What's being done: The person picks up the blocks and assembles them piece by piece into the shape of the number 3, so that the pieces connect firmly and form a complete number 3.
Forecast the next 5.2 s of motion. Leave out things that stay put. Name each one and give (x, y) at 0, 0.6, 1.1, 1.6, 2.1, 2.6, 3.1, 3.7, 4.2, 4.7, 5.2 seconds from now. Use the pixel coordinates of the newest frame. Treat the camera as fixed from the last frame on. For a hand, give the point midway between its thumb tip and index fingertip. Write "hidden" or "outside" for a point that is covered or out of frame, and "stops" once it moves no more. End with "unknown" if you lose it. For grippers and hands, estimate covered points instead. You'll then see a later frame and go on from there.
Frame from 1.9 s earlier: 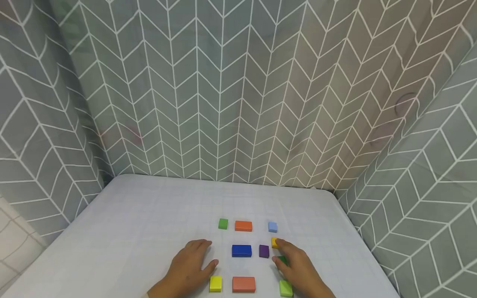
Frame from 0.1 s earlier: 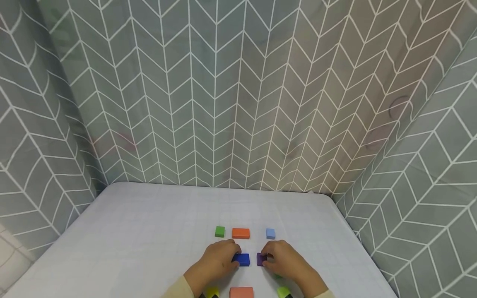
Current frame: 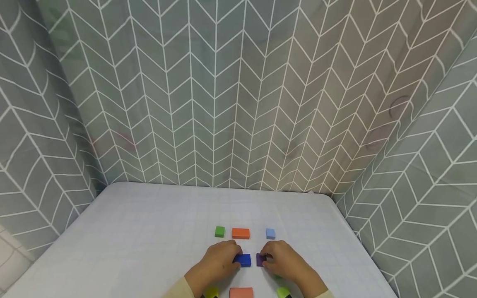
golden yellow square block: (274, 250) (274, 250) (274, 250) (274, 250) (274, 250) (274, 250) (270, 250) (265, 249) stops
right hand: (259, 265) (257, 264) (259, 261) (273, 254) (277, 255) (276, 255) (271, 254) (265, 253) (264, 255) (266, 251) (278, 266)

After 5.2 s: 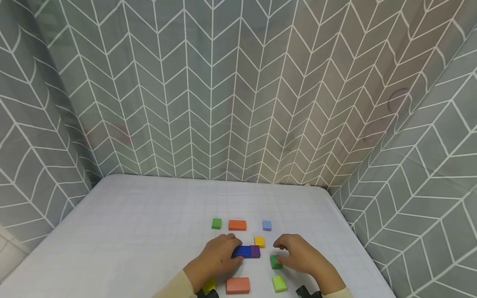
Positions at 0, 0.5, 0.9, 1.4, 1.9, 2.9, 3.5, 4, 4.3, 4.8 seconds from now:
dark green square block: (276, 262) (276, 261) (273, 262) (270, 262) (268, 263) (265, 263) stops
right hand: (274, 258) (275, 268) (272, 267) (267, 269) (265, 268) (263, 269) (261, 268) (261, 266) (267, 265) (278, 284)

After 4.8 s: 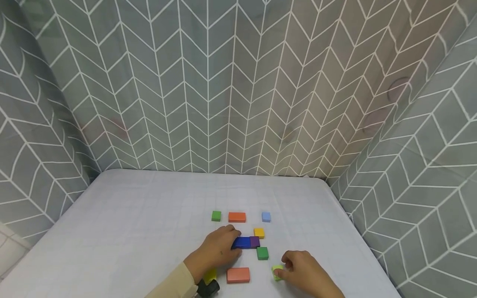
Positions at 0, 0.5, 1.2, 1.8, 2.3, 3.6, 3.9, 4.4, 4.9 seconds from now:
lime green square block: (279, 272) (278, 272) (270, 270) (264, 267) stops
salmon rectangular block: (238, 275) (238, 275) (238, 275) (238, 275) (238, 275) (244, 277) (249, 278) stops
left hand: (241, 248) (240, 247) (240, 247) (240, 247) (240, 247) (249, 285) (253, 288) stops
right hand: (277, 274) (276, 280) (266, 278) (260, 277) stops

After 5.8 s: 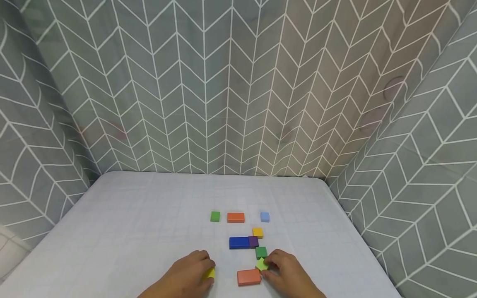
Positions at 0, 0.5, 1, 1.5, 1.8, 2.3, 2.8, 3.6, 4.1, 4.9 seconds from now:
bright yellow square block: (210, 273) (215, 276) (223, 276) (228, 275) stops
left hand: (212, 282) (215, 286) (224, 285) (230, 284) (232, 284) (233, 284) (230, 267) (231, 248) stops
right hand: (258, 275) (259, 275) (259, 275) (259, 274) (259, 275) (259, 274) (261, 270) (271, 248) (270, 225) (265, 217)

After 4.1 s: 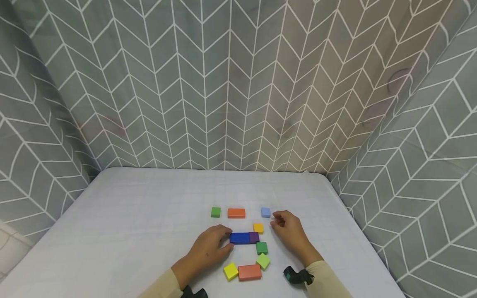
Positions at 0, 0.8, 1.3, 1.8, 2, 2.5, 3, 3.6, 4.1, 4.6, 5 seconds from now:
light blue square block: (265, 213) (265, 212) (260, 215) (257, 218) stops
left hand: (232, 242) (232, 242) (232, 243) (232, 242) (232, 241) (232, 240) (232, 239) (231, 218) (234, 215) (238, 217) (240, 217)
right hand: (271, 221) (266, 213) (262, 217) (258, 219) stops

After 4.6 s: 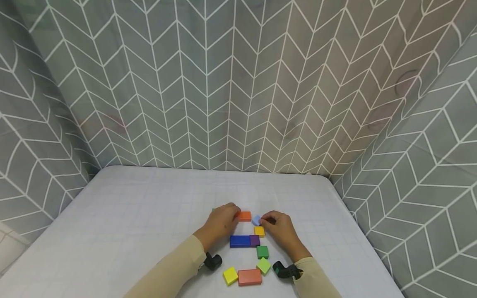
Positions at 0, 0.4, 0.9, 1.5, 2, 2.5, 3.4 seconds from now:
grass green square block: (215, 213) (215, 213) (215, 214) (216, 214) (220, 215) (226, 216) (230, 217)
left hand: (239, 219) (241, 220) (228, 209) (212, 216) (216, 219) (224, 219) (228, 220)

